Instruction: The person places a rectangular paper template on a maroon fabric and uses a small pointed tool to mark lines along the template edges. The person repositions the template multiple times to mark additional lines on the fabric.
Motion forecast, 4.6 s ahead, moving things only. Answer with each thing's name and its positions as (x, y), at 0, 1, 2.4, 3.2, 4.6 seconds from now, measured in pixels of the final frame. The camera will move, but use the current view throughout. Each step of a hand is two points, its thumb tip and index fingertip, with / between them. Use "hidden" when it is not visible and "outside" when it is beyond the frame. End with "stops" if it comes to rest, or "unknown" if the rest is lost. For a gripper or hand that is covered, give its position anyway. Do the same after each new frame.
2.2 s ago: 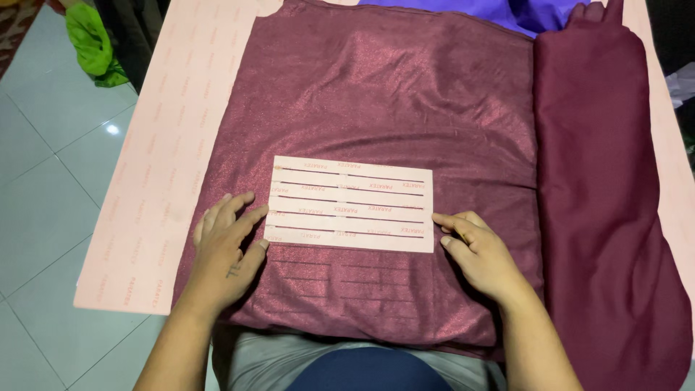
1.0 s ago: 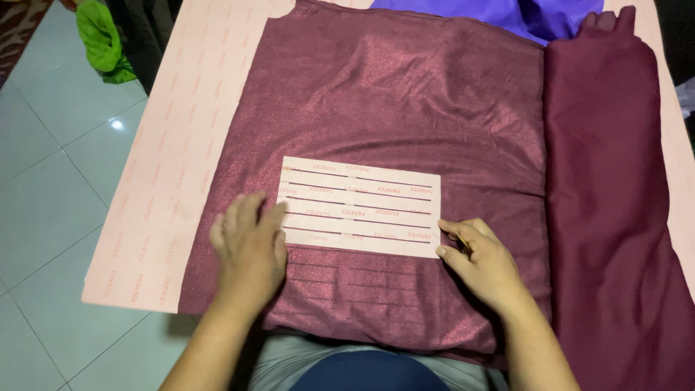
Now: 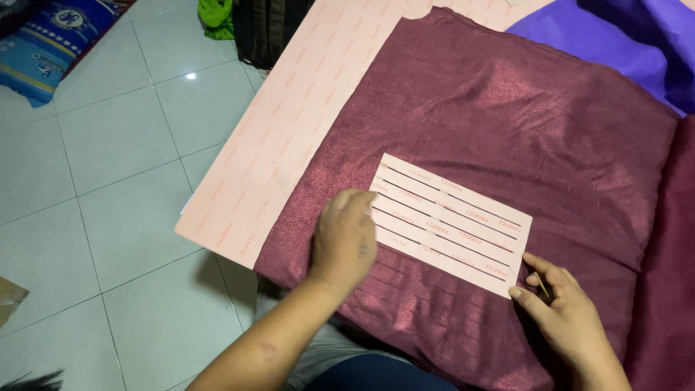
pink slotted paper template: (446, 224) (444, 225) (435, 218) (438, 200) (438, 200)
small gold pointed marking tool: (543, 287) (542, 288) (535, 282) (355, 197) (407, 137)
left hand: (363, 216)/(370, 195) (383, 240)/(384, 221) (432, 256)/(440, 225) (428, 245)/(427, 224) (433, 246)/(439, 219)
right hand: (514, 291)/(526, 259) (511, 292)/(520, 257) (510, 286)/(514, 261) (360, 197)/(359, 199) (407, 115)/(409, 128)

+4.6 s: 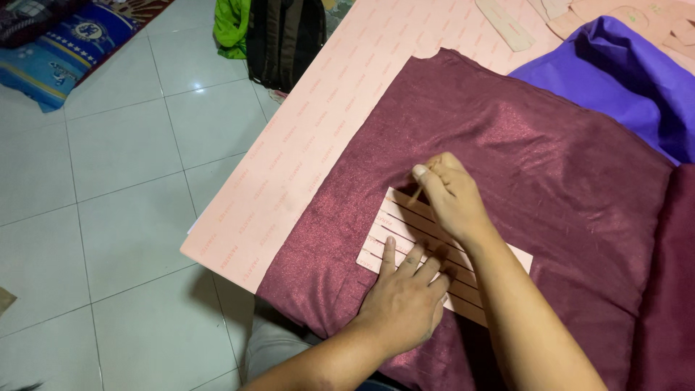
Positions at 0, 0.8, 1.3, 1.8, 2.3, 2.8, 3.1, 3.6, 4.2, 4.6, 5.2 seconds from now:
small gold pointed marking tool: (417, 192) (381, 152) (359, 234) (388, 202) (373, 214) (399, 179) (365, 249) (401, 172) (451, 199) (453, 205) (555, 263)
left hand: (441, 302)/(446, 274) (431, 309)/(419, 302) (435, 303)/(438, 288) (433, 308)/(431, 290) (436, 302)/(439, 280) (434, 303)/(423, 294) (443, 294)/(450, 266) (436, 302)/(426, 292) (439, 301)/(440, 280) (443, 303)/(448, 274) (454, 284)/(467, 261)
right hand: (418, 174)/(419, 183) (368, 162)/(377, 135) (357, 232)/(359, 239) (372, 207)/(379, 206) (369, 210)/(377, 210) (386, 179)/(394, 179) (358, 250)/(366, 248) (395, 168)/(404, 172) (443, 190)/(446, 194) (456, 198)/(453, 201) (566, 256)/(556, 261)

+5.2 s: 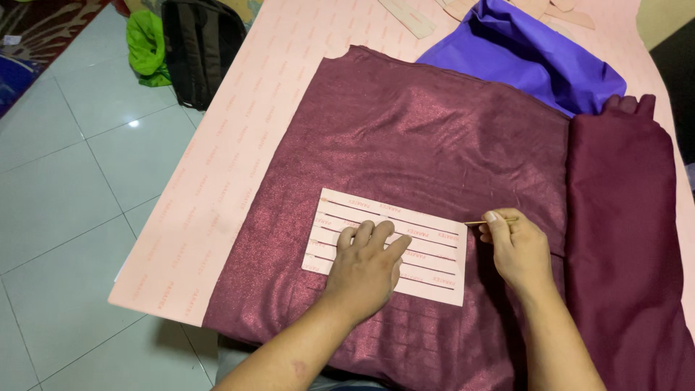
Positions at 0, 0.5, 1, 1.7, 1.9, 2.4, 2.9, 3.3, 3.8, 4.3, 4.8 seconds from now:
small gold pointed marking tool: (483, 223) (351, 183) (473, 216) (480, 278) (485, 252) (481, 290) (482, 283) (486, 239) (494, 321) (478, 305) (439, 294)
left hand: (397, 263)/(405, 240) (395, 268)/(384, 272) (406, 265)/(415, 236) (424, 265)/(444, 235) (431, 275)/(446, 236) (438, 297)/(445, 238) (436, 297)/(445, 237) (439, 299)/(447, 239) (431, 302)/(424, 249) (391, 299)/(409, 249) (394, 304)/(408, 250)
right hand: (490, 215)/(485, 221) (354, 174)/(355, 178) (476, 210)/(474, 214) (481, 270)/(480, 276) (492, 244)/(487, 245) (490, 278)/(488, 284) (487, 286)/(484, 285) (494, 223)/(492, 229) (504, 322)/(495, 320) (485, 299)/(479, 300) (440, 289)/(440, 290)

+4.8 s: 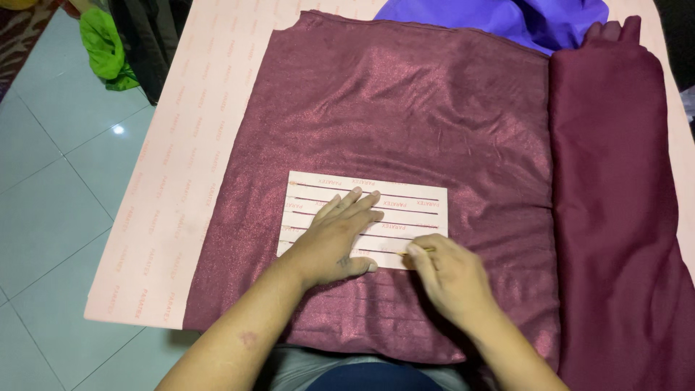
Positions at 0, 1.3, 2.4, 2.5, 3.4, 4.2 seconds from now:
small gold pointed marking tool: (413, 252) (401, 236) (457, 231) (458, 226) (410, 221) (459, 218)
left hand: (372, 268)/(380, 215) (369, 255)/(377, 213) (369, 242)/(373, 210) (370, 242)/(369, 205) (368, 243)/(363, 196) (371, 248)/(366, 203)
right hand: (412, 248)/(414, 249) (400, 232)/(406, 232) (467, 222)/(463, 226) (468, 218)/(462, 220) (411, 213)/(418, 215) (472, 208)/(467, 212)

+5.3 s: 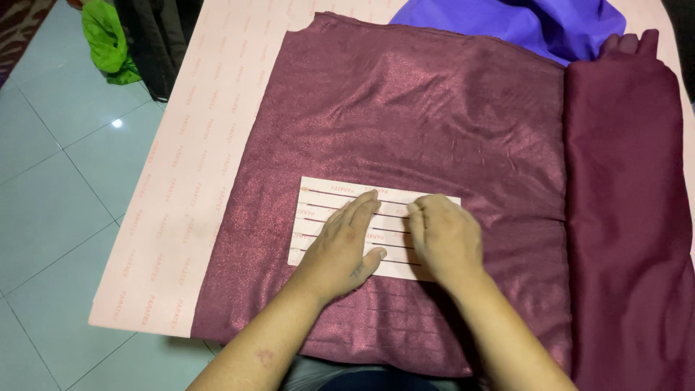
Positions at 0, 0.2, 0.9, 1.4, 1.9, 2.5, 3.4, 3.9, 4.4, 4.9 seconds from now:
small gold pointed marking tool: (409, 216) (386, 212) (466, 204) (464, 200) (443, 202) (332, 185) (373, 189) (374, 192) (375, 204) (371, 199)
left hand: (382, 252)/(377, 205) (381, 252)/(377, 201) (382, 249)/(390, 222) (381, 248)/(389, 222) (381, 247)/(390, 221) (372, 251)/(367, 249) (374, 249)/(367, 247) (378, 259)/(373, 247) (383, 280)/(374, 260) (381, 279)/(372, 265)
right hand: (411, 208)/(420, 209) (394, 209)/(392, 210) (461, 196)/(462, 198) (459, 189)/(463, 194) (444, 190)/(448, 192) (338, 181)/(335, 185) (371, 179)/(377, 182) (379, 183)/(375, 191) (369, 202)/(373, 201) (366, 194)/(375, 193)

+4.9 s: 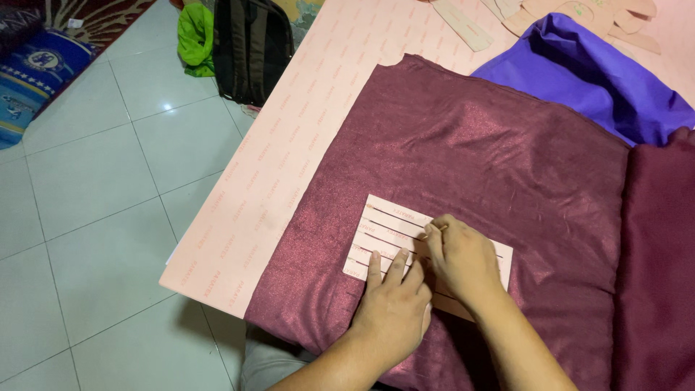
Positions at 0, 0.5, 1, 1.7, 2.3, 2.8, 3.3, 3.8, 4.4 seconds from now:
small gold pointed marking tool: (431, 231) (391, 232) (417, 247) (371, 229) (381, 252) (376, 252) (385, 254) (374, 268) (376, 274)
left hand: (428, 310)/(419, 294) (424, 315)/(413, 309) (416, 316)/(414, 299) (419, 324)/(413, 310) (410, 330)/(408, 308) (409, 332)/(406, 313) (411, 336)/(404, 313) (406, 341)/(401, 318) (407, 341)/(402, 315)
right hand: (428, 226)/(435, 227) (393, 229)/(387, 234) (417, 243)/(421, 240) (375, 231)/(376, 228) (385, 254)/(381, 249) (380, 252)/(379, 248) (390, 252)/(390, 249) (378, 268)/(374, 264) (385, 277)/(380, 275)

